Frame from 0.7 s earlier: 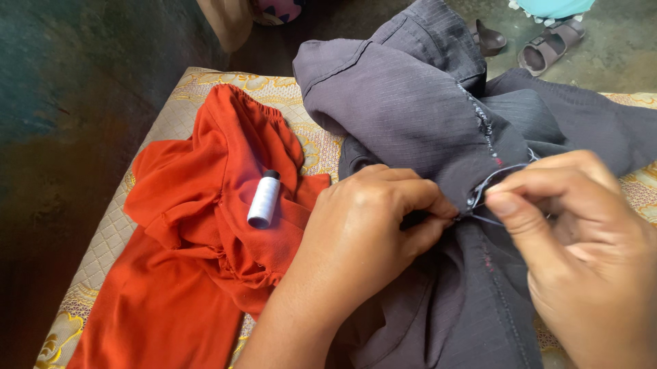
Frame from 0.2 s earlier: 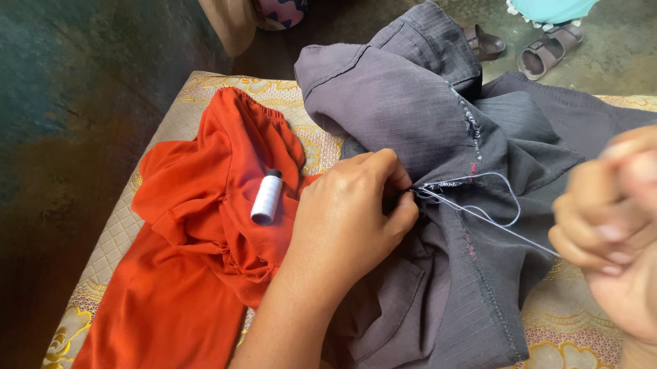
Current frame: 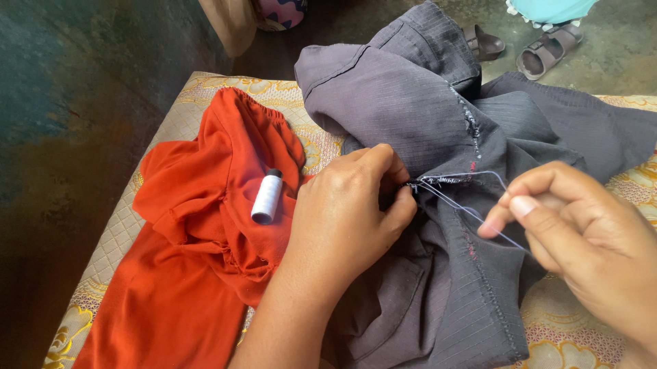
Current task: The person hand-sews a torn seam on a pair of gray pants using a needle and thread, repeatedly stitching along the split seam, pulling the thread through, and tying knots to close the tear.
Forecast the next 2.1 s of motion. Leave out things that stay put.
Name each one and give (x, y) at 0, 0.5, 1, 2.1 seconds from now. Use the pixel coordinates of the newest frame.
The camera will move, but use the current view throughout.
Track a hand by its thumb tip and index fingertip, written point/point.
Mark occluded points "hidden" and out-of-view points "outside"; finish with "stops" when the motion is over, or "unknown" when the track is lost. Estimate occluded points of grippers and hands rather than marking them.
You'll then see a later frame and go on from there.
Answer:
sewing needle with white thread: (495, 213) (575, 237) (483, 222) (468, 192)
left hand: (406, 191)/(390, 182) (444, 196)/(439, 185) (492, 225)/(497, 200) (425, 217)/(434, 182)
right hand: (525, 206)/(507, 205) outside/(642, 225) (478, 238)/(468, 208) (494, 205)/(475, 202)

